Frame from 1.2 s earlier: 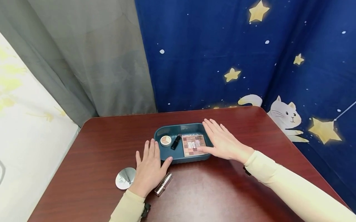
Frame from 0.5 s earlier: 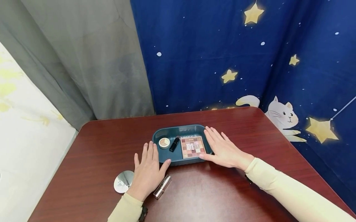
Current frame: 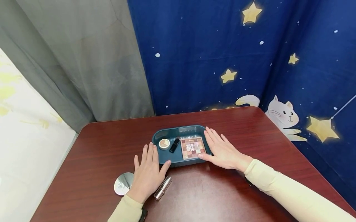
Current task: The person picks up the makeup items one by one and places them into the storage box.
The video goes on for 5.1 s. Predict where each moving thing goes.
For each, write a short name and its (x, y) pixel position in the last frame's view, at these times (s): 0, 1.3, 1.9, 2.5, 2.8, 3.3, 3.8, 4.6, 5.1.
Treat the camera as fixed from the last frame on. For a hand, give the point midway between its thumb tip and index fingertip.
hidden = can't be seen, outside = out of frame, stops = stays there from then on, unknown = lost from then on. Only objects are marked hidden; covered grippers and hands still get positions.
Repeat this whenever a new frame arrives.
round silver compact mirror: (124, 184) hidden (127, 183) (127, 183) (128, 182) (130, 178) (134, 163) (153, 147) (163, 147)

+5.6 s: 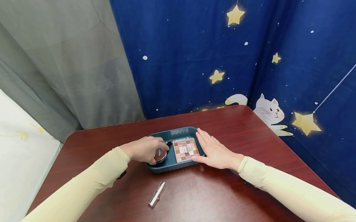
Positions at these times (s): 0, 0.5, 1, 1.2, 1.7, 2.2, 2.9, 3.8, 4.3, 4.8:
left hand: (160, 157) (160, 160) (160, 162) (160, 163) (160, 163) (160, 162) (161, 162) (164, 161) (162, 164) (158, 180)

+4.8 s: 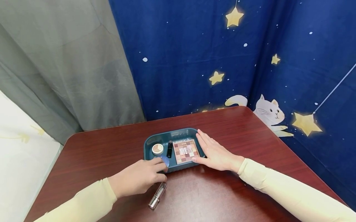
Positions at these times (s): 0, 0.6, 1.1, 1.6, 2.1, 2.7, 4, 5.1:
silver lipstick tube: (157, 196) (157, 196) (159, 198) (160, 198) (163, 199) (167, 179) (171, 158) hidden
left hand: (158, 182) (151, 199) (155, 203) (157, 204) (160, 202) (165, 183) (169, 164) (170, 162)

